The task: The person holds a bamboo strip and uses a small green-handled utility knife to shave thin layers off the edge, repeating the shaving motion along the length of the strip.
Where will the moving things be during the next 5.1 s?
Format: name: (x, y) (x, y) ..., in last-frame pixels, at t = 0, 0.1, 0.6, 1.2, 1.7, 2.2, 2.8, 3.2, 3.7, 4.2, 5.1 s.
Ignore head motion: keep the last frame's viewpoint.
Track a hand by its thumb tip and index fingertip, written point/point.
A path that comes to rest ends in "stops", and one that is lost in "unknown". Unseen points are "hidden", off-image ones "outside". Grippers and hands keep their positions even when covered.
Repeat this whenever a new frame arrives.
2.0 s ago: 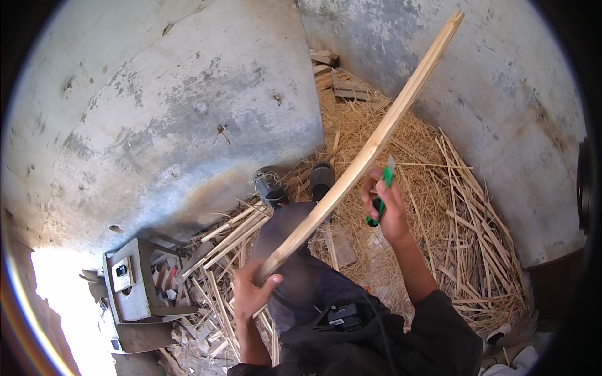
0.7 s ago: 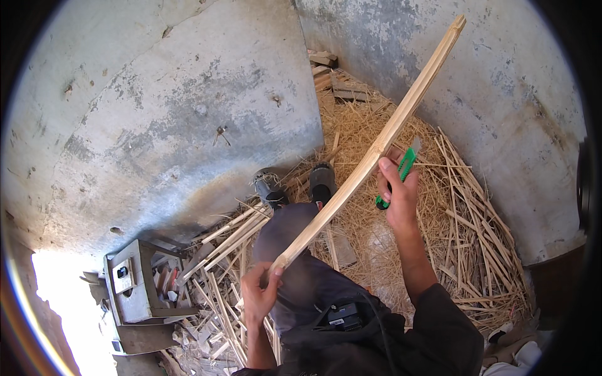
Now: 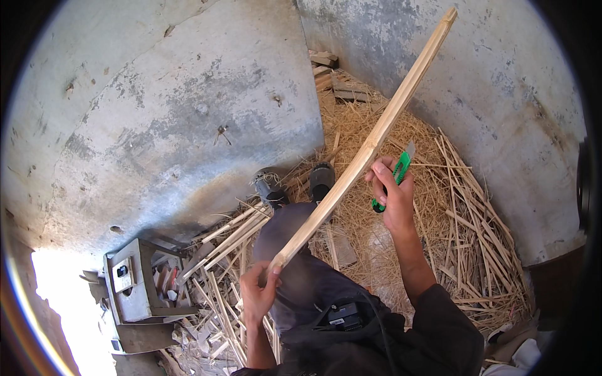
long bamboo strip: (366, 153) (365, 153) (369, 152) (340, 134) (356, 133) (332, 119) (357, 144) (358, 151) (358, 152) (355, 156) (358, 145)
green-handled utility knife: (398, 174) (398, 174) (396, 175) (390, 187) (357, 206) (347, 215) (411, 155) (413, 146) (406, 145) (426, 152) (396, 179)
right hand: (378, 164)/(372, 167) (378, 165)/(372, 168) (375, 167)/(372, 171) (376, 178)/(367, 181) (330, 213)/(329, 214) (324, 228)/(323, 228) (401, 139)/(390, 130) (386, 134)/(383, 133) (378, 138)/(375, 137) (416, 137)/(410, 136) (401, 166)/(384, 152)

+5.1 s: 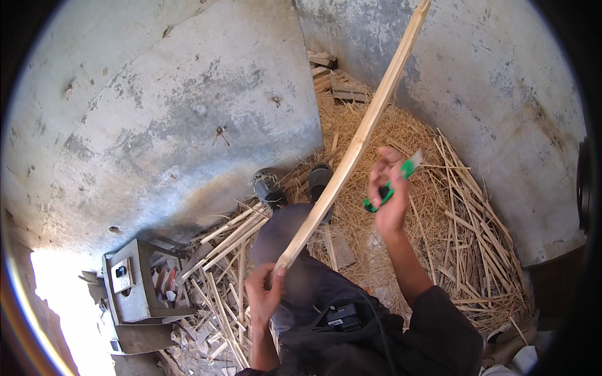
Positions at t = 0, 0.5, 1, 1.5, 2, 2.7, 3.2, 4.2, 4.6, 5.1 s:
long bamboo strip: (357, 146) (374, 137) (363, 129) (350, 122) (351, 123) (363, 133) (360, 146) (343, 140) (335, 129) (343, 125)
green-handled utility knife: (395, 180) (381, 177) (345, 234) (330, 243) (332, 238) (358, 206) (367, 186) (373, 181) (340, 239) (327, 248)
left hand: (280, 267)/(281, 272) (312, 270)/(303, 260) (309, 265)/(301, 257) (299, 266)/(298, 261) (299, 265)/(299, 261) (302, 278)/(299, 275) (291, 288)/(287, 286) (295, 280)/(296, 284) (297, 267)/(301, 275) (302, 267)/(303, 268)
right hand: (400, 167)/(383, 154) (358, 169)/(343, 162) (338, 242)/(338, 221) (325, 254)/(324, 229) (326, 249)/(330, 224) (350, 211)/(356, 193) (359, 190)/(364, 175) (368, 183)/(373, 182) (330, 249)/(331, 231) (319, 258)/(322, 237)

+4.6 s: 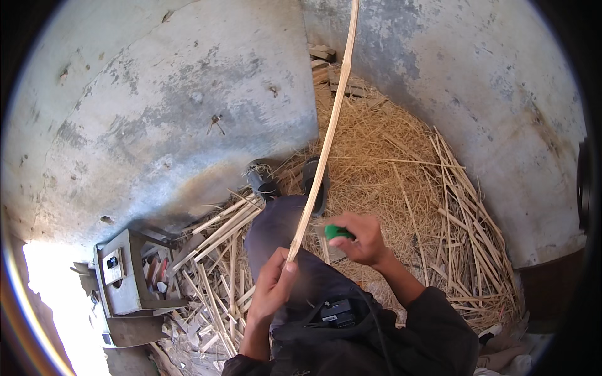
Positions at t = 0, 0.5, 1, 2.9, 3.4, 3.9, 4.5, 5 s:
long bamboo strip: (334, 120) (342, 117) (343, 120) (365, 128) (368, 137) (363, 142) (357, 147) (353, 160)
green-handled utility knife: (336, 232) (323, 241) (326, 238) (345, 221) (367, 194) (378, 169) (364, 169) (360, 181)
left hand: (291, 260)/(295, 268) (297, 260)/(298, 260) (297, 262)/(295, 258) (298, 276)/(292, 272) (290, 283)/(286, 284) (284, 292)/(278, 290) (281, 291)/(278, 288) (282, 284)/(275, 282)
right hand: (326, 242)/(327, 224) (315, 251)/(318, 229) (317, 248)/(325, 227) (333, 229)/(342, 211) (352, 199)/(360, 186) (363, 173)/(370, 163) (357, 176)/(357, 170) (341, 180)/(349, 184)

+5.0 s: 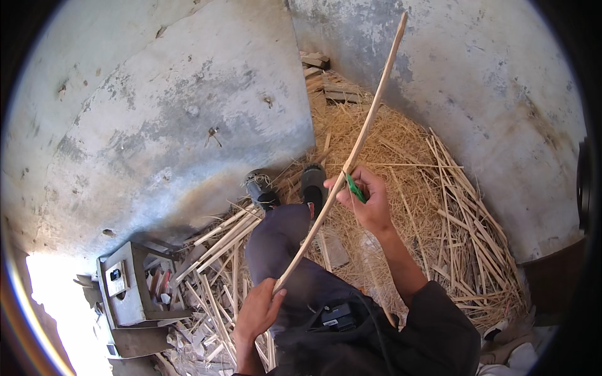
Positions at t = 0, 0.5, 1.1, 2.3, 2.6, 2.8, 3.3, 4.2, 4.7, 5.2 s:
long bamboo strip: (348, 167) (338, 172) (308, 170) (352, 171) (322, 166) (329, 162) (340, 169) (347, 186) (343, 203) (342, 206)
green-handled utility knife: (355, 188) (357, 185) (338, 203) (409, 148) (351, 209) (339, 228) (348, 212) (376, 168) (395, 145) (401, 153)
left hand: (283, 291)/(276, 290) (284, 279)/(267, 262) (283, 233)/(304, 241) (298, 288)/(300, 288) (292, 277)/(294, 276) (296, 277)/(298, 275) (300, 282)/(298, 282) (298, 295)/(296, 294) (289, 303)/(285, 303) (284, 303)/(278, 301)
right hand: (336, 188)/(344, 191) (329, 188)/(348, 195) (321, 210)/(329, 205) (402, 151)/(394, 151) (341, 211)/(343, 197) (327, 241)/(327, 222) (332, 224)/(335, 203) (364, 170)/(366, 161) (386, 141)/(387, 134) (409, 134)/(392, 136)

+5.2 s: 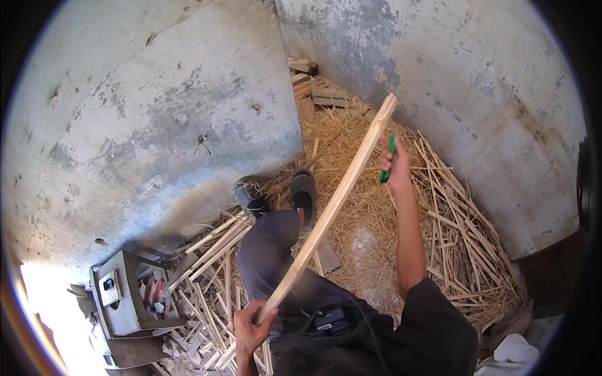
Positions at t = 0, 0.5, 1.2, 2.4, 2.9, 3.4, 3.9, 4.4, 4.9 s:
long bamboo strip: (331, 211) (318, 180) (309, 169) (359, 192) (312, 182) (315, 177) (317, 179) (301, 186) (315, 179)
green-handled utility knife: (388, 157) (355, 187) (313, 254) (369, 180) (334, 222) (318, 245) (318, 242) (347, 201) (321, 238)
left hand: (277, 309)/(271, 307) (280, 283)/(277, 282) (290, 271)/(282, 269) (302, 301)/(297, 299) (289, 288)/(283, 290) (292, 284)/(286, 286) (293, 291)/(291, 292) (276, 293)/(280, 302) (282, 287)/(289, 296)
right hand: (395, 138)/(379, 140) (349, 179)/(334, 176) (303, 265)/(306, 246) (353, 179)/(350, 176) (326, 229)/(321, 220) (306, 254)/(311, 236) (308, 251)/(314, 233) (339, 201)/(337, 193) (311, 251)/(315, 231)

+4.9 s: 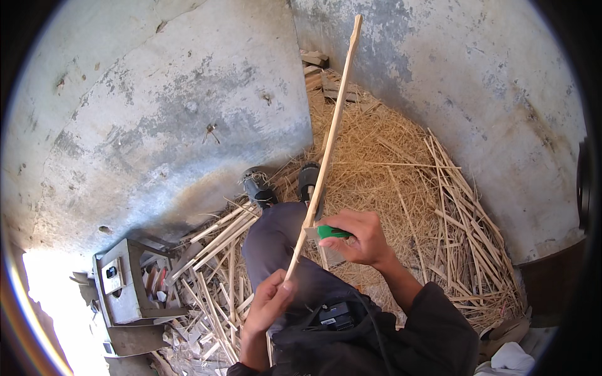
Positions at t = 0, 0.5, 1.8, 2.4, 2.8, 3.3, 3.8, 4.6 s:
long bamboo strip: (325, 171) (326, 172) (330, 173) (336, 191) (340, 203) (347, 216) (219, 156) (126, 169)
green-handled utility knife: (330, 232) (337, 226) (344, 214) (373, 167) (393, 129) (419, 111) (386, 176) (324, 198)
left hand: (288, 280)/(295, 290) (293, 286)/(291, 288) (297, 287)/(291, 289) (299, 298)/(291, 301) (299, 306)/(291, 309) (293, 311)/(286, 314) (222, 271)/(232, 277) (175, 215)/(175, 208)
right hand: (319, 244)/(324, 225) (324, 237)/(329, 218) (331, 218)/(340, 203) (360, 166)/(365, 158) (384, 122)/(384, 120) (408, 99)/(405, 103) (386, 186)/(390, 178) (310, 205)/(308, 189)

